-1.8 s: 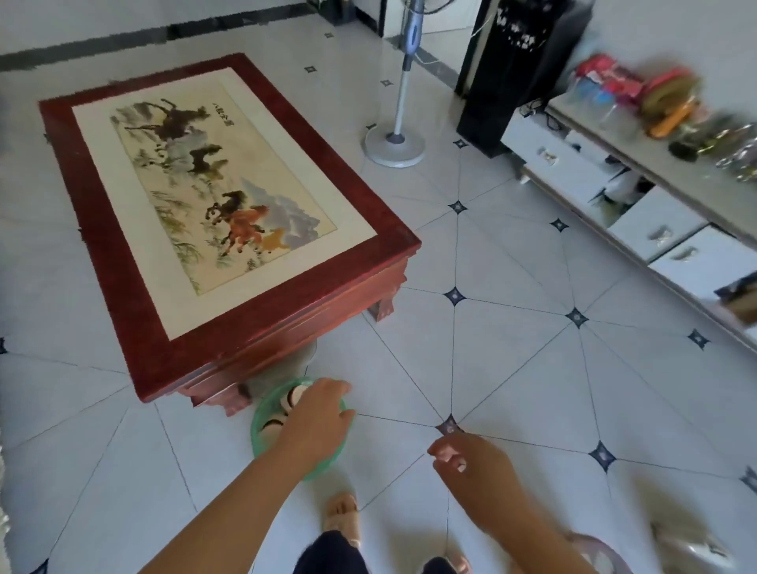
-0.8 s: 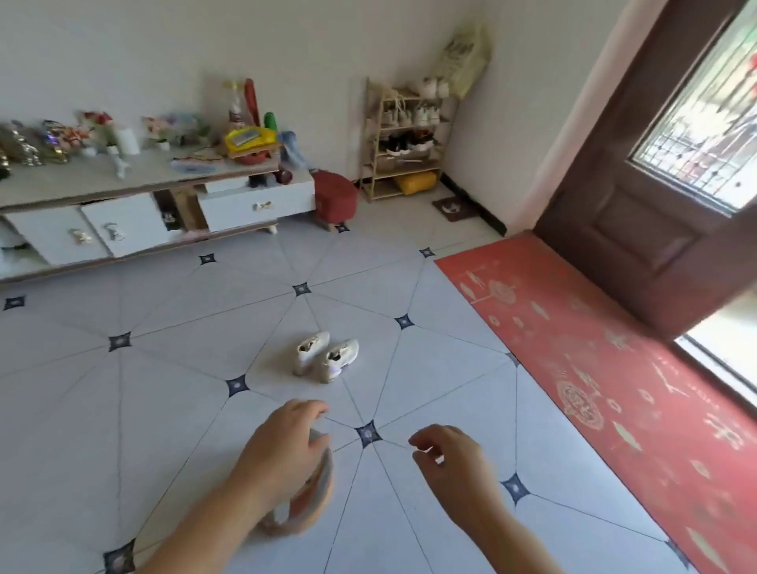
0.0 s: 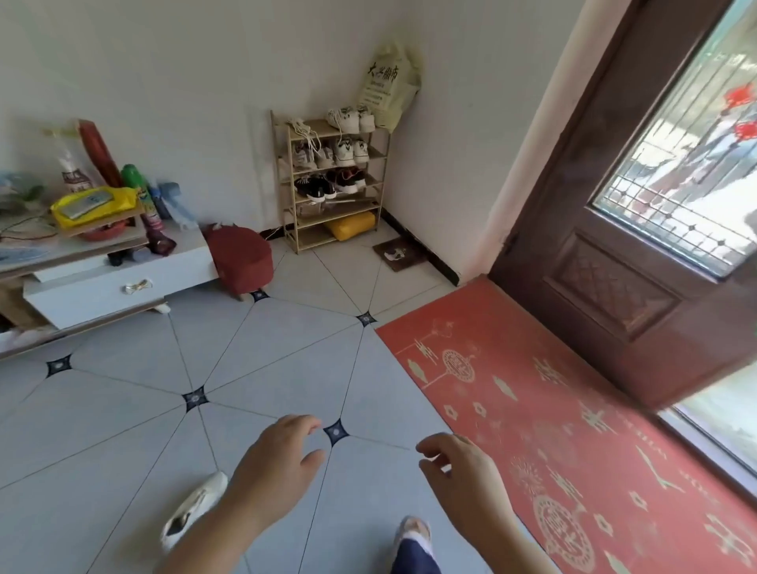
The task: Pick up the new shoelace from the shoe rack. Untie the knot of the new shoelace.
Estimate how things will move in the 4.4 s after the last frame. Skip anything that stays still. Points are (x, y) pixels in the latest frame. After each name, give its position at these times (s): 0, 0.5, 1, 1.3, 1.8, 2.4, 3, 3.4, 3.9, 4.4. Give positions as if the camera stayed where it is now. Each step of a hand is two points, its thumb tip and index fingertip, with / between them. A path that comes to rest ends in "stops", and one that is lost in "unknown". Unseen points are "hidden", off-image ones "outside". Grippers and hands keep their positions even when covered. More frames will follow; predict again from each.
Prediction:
white shoelace: (306, 134) (306, 134) (306, 134) (306, 134) (306, 134) (306, 134) (299, 133) (294, 112) (293, 92) (277, 91)
left hand: (321, 438)/(323, 408) (361, 232)/(354, 221) (325, 152)/(320, 146) (318, 126)/(314, 122) (305, 103)/(301, 101) (293, 106)/(292, 108) (295, 120)/(294, 122) (292, 103)/(291, 99) (291, 84)/(286, 79) (276, 81)/(273, 82)
right hand: (423, 457)/(412, 445) (417, 241)/(407, 238) (366, 161)/(360, 159) (349, 136)/(345, 134) (329, 111)/(324, 112) (306, 107)/(302, 108) (311, 117)/(307, 118) (307, 110)/(304, 108) (292, 87)/(293, 89) (280, 87)/(285, 93)

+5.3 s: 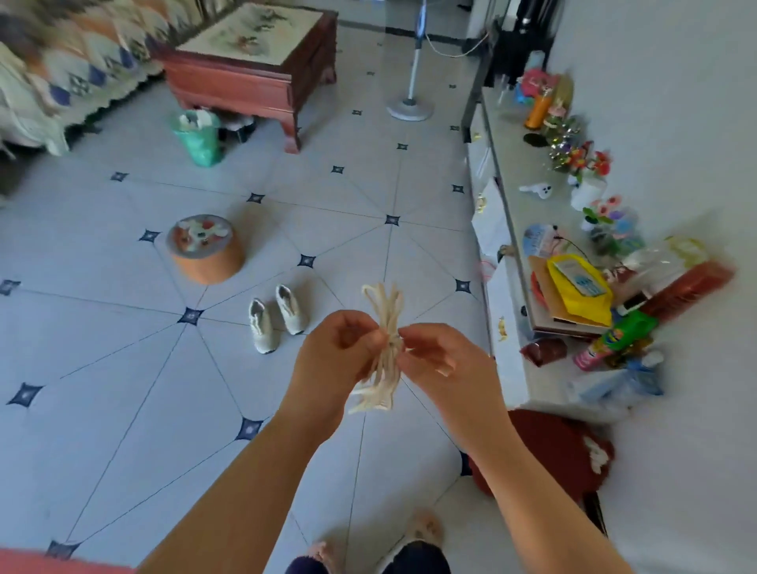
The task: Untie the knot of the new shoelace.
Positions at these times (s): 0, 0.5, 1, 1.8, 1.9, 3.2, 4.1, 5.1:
white shoelace: (384, 348) (238, 250) (140, 214) (4, 127) (11, 114) (115, 66) (195, 97) (288, 148)
left hand: (377, 336)/(384, 332) (228, 245)/(226, 234) (114, 193)/(119, 183) outside outside (105, 52)/(104, 47) (187, 82)/(187, 78) (301, 133)/(298, 126)
right hand: (393, 351)/(394, 338) (226, 247)/(226, 238) (119, 187)/(124, 191) outside outside (108, 62)/(109, 52) (176, 92)/(186, 89) (259, 137)/(257, 138)

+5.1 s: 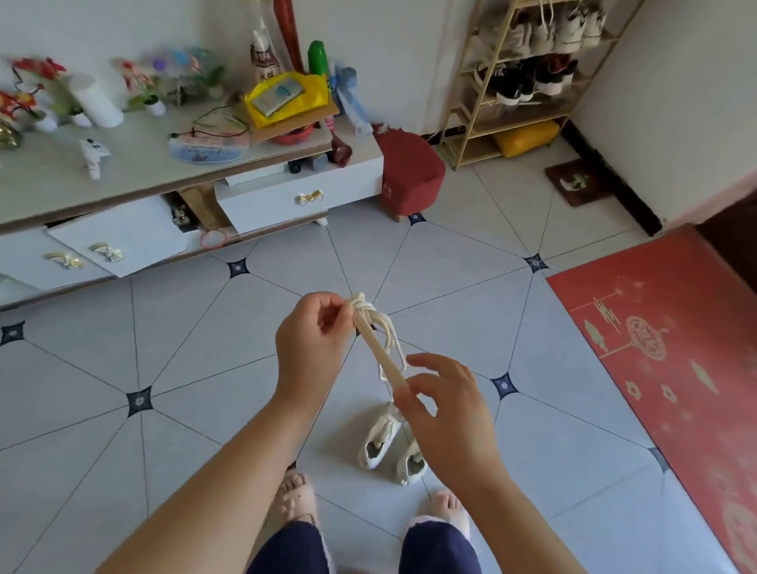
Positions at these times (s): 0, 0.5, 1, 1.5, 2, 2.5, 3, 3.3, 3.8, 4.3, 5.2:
white shoelace: (375, 331) (384, 355) (400, 376) (406, 407) (383, 471) (393, 495) (398, 492) (409, 487) (463, 460) (474, 446) (447, 413)
white shoelace: hidden hidden hidden hidden hidden hidden hidden hidden (385, 402) (373, 393) (373, 414)
left hand: (350, 303)/(349, 305) (359, 318)/(363, 320) (407, 363)/(411, 367) (395, 419)/(397, 418) (398, 460)/(399, 460) (400, 481)/(404, 483) (390, 472)/(393, 478) (396, 479)/(392, 477) (359, 424)/(370, 422) (347, 397)/(362, 395) (399, 391)/(401, 402)
right hand: (397, 383)/(391, 399) (403, 420)/(404, 423) (404, 375)/(403, 364) (435, 397)/(428, 401) (416, 453)/(414, 451) (397, 484)/(390, 482) (428, 480)/(426, 478) (441, 474)/(436, 471) (488, 437)/(485, 432) (503, 433)/(497, 430) (507, 435)/(502, 433)

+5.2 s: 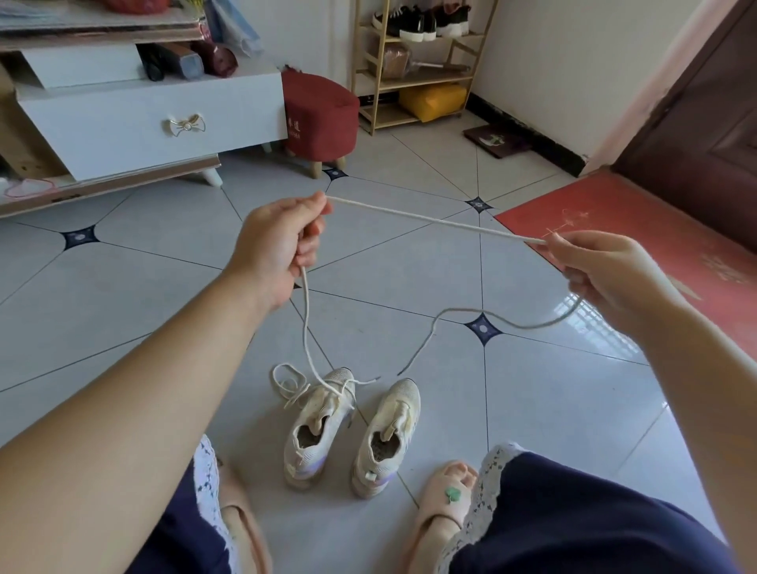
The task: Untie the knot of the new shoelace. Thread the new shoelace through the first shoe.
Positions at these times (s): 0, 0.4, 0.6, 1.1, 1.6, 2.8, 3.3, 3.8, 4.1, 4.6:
white shoelace: (426, 220) (442, 323) (445, 302) (405, 342) (404, 349) (381, 355) (376, 363) stops
left hand: (322, 193)/(330, 210) (439, 297)/(427, 284) (450, 297)/(450, 300) (369, 336)/(368, 331) (389, 346)/(394, 351) (395, 379)/(397, 381) (381, 392)/(379, 398) (383, 389)/(386, 395) stops
right hand: (545, 237)/(533, 246) (469, 275)/(467, 282) (439, 275)/(440, 282) (456, 341)/(455, 347) (424, 352)/(419, 353) (398, 377)/(401, 380) (388, 408)/(389, 407) (394, 408)/(394, 405) (396, 405)/(393, 405) (391, 402)/(393, 400)

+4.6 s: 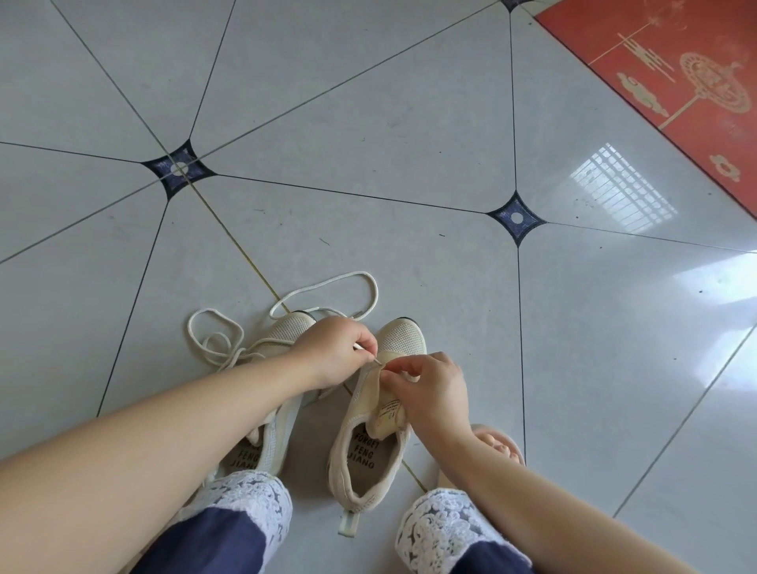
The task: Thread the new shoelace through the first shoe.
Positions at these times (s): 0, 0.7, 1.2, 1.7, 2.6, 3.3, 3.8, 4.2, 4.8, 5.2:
cream mesh sneaker: (375, 418) (373, 423) (373, 425) (373, 425) (375, 426) (375, 430) (382, 436) (381, 435) stops
left hand: (373, 350)/(376, 356) (375, 353)/(382, 361) (358, 359)/(364, 368) (368, 361)/(369, 368) (370, 370)/(372, 377) (371, 364)/(374, 370) (381, 365)/(386, 372) (386, 365)/(381, 368) (382, 365)/(384, 373) (377, 376)/(380, 380)
right hand: (378, 369)/(380, 366) (371, 363)/(376, 362) (388, 389)/(379, 385) (393, 391)/(374, 375) (396, 403)/(380, 375) (389, 407)/(375, 393) (395, 409)/(389, 402) (394, 411)/(389, 396) (386, 397)/(386, 387) (387, 388)/(383, 385)

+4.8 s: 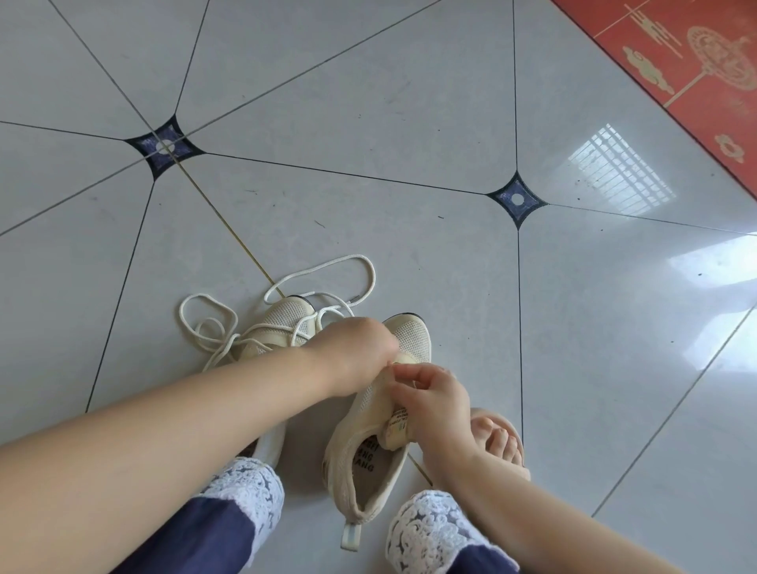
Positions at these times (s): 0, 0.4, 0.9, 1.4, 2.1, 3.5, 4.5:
white shoelace: (349, 296) (349, 299) (347, 302) (347, 302) (347, 301) (375, 300) (353, 290)
cream mesh sneaker: (375, 420) (374, 422) (373, 424) (380, 425) (375, 426) (382, 388) (377, 390)
left hand: (380, 350)/(382, 357) (375, 361)/(378, 365) (402, 380)/(384, 360) (383, 366)/(384, 369) (380, 365)/(382, 362) (412, 352)/(410, 320) (385, 313)/(386, 327)
right hand: (384, 382)/(385, 371) (385, 373)/(381, 369) (388, 373)/(385, 364) (398, 374)/(401, 375) (391, 365)/(388, 369) (436, 324)/(441, 325) (385, 345)/(406, 327)

